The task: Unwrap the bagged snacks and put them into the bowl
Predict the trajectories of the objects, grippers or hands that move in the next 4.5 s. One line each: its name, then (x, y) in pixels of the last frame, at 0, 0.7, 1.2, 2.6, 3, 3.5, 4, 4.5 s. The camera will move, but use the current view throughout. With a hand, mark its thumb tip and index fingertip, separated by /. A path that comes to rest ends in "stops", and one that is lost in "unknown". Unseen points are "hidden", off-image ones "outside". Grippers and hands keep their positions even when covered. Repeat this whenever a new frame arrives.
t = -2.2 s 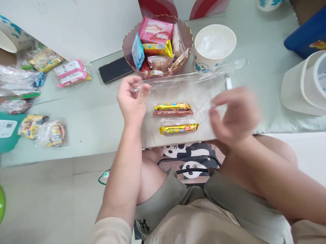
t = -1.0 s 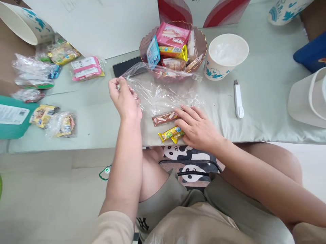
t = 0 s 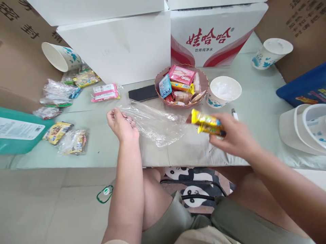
clear plastic wrap sheet: (157, 125) (158, 123) (156, 127) (167, 125) (188, 134) (228, 138) (231, 138) (231, 132)
bunch of yellow and brown snack bars: (206, 123) (163, 79) (161, 89) (175, 83) stops
left hand: (115, 105)/(118, 113) (114, 99)/(119, 111) (113, 99)/(121, 112) (139, 98)/(136, 109) (156, 105)/(153, 110) (204, 143)/(192, 138) (203, 148)/(196, 148) (205, 148)/(198, 145)
right hand: (211, 132)/(204, 119) (168, 82)/(170, 76) (167, 94)/(169, 91) (184, 123)/(182, 92) (219, 116)/(222, 117) (269, 121)/(274, 124) (274, 128)/(283, 128) (271, 125)/(279, 129)

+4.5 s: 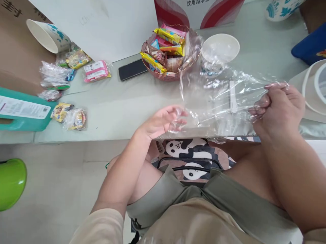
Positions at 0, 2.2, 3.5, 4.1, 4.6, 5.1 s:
clear plastic wrap sheet: (219, 102) (198, 112) (193, 121) (184, 113) (184, 110) (185, 120)
left hand: (180, 113)/(179, 115) (131, 90)/(140, 101) (165, 121)/(165, 118) (155, 109)/(153, 104) (153, 104)/(151, 102) (160, 106)/(160, 100)
right hand: (262, 88)/(270, 90) (255, 126)/(252, 131) (223, 118)/(224, 125) (218, 107)/(222, 99) (214, 112)/(215, 103) (220, 117)/(216, 112)

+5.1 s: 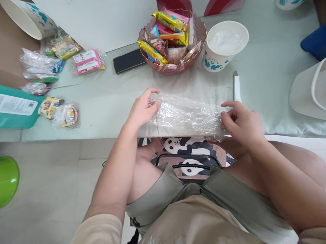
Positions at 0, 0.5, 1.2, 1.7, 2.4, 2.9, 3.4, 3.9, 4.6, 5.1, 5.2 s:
clear plastic wrap sheet: (186, 117) (189, 116) (195, 122) (192, 111) (203, 107) (197, 96) (199, 93) (199, 96) (227, 24) outside outside
white paper cup with blue leaves: (226, 45) (226, 45) (226, 45) (226, 45) (226, 45) (226, 45) (226, 45) (226, 45) (219, 48) (272, 24) (283, 22)
left hand: (159, 102)/(160, 95) (157, 101)/(155, 94) (191, 137)/(191, 122) (183, 101)/(184, 100) (178, 91)/(178, 95) (186, 98)/(179, 83) (179, 104)/(182, 98) (188, 92)/(185, 96) (175, 78)/(173, 80) (165, 70)/(155, 69) (168, 70)/(154, 70)
right hand: (223, 114)/(219, 109) (226, 116)/(233, 103) (209, 130)/(201, 131) (217, 121)/(211, 89) (220, 91)/(215, 96) (206, 99)/(219, 71) (205, 108)/(199, 92) (204, 105)/(208, 106) (211, 71)/(209, 57) (242, 52)/(238, 50) (252, 51)/(248, 49)

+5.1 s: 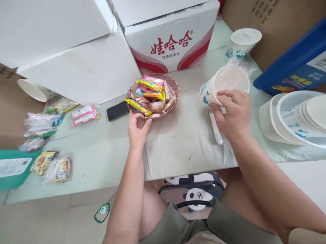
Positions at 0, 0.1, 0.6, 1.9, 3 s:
clear plastic wrap sheet: (237, 72) (246, 70) (249, 70) (234, 9) (234, 9)
pink scalloped bowl: (153, 97) (153, 97) (178, 99) (199, 86) hidden
white paper cup with blue leaves: (225, 87) (232, 85) (239, 85) (232, 25) (232, 25)
white utility knife: (215, 128) (215, 128) (215, 128) (215, 128) (225, 113)
left hand: (153, 120)/(144, 118) (155, 120)/(144, 119) (171, 126)/(159, 123) (187, 112)/(177, 109) unknown
right hand: (211, 103)/(208, 101) (218, 102)/(215, 99) (230, 96)/(228, 91) (243, 64)/(255, 44) (239, 103)/(248, 100)

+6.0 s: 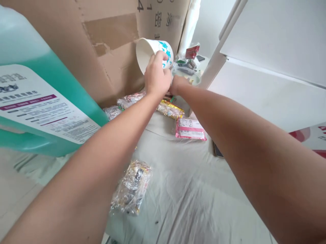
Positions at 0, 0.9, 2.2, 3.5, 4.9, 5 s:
white paper cup with blue leaves: (154, 56) outside (322, 190) stops
clear plastic bowl: (185, 75) (195, 129) outside outside stops
brown and yellow snack packets: hidden (228, 142) hidden outside outside outside
clear plastic wrap sheet: hidden (223, 137) hidden outside outside outside
right hand: (165, 80)/(173, 85) (241, 178)/(205, 167) unknown

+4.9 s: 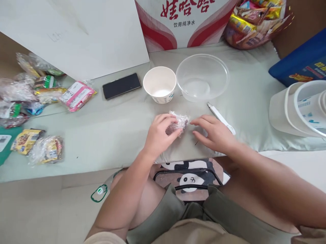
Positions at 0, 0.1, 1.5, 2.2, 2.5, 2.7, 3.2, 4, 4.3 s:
brown and yellow snack packets: (177, 123) (178, 124) (174, 129) (176, 125) (182, 130) (180, 128) (178, 118) (179, 134) (176, 134)
clear plastic wrap sheet: (178, 122) (180, 122) (165, 125) (169, 124) (177, 129) (175, 128) (180, 121) (175, 149) (175, 149)
left hand: (179, 128)/(179, 124) (177, 126)/(179, 127) (151, 116)/(146, 123) (140, 115)/(135, 123) (140, 125)/(136, 129) (143, 116)/(142, 114) (152, 117)/(153, 120) (159, 129)/(162, 126) (165, 128)/(170, 115)
right hand: (194, 131)/(188, 126) (194, 132)/(187, 125) (180, 125)/(174, 117) (211, 111)/(213, 116) (212, 115)/(215, 120) (206, 124)/(204, 116) (213, 119)/(211, 122) (198, 131)/(193, 116) (178, 144)/(173, 122)

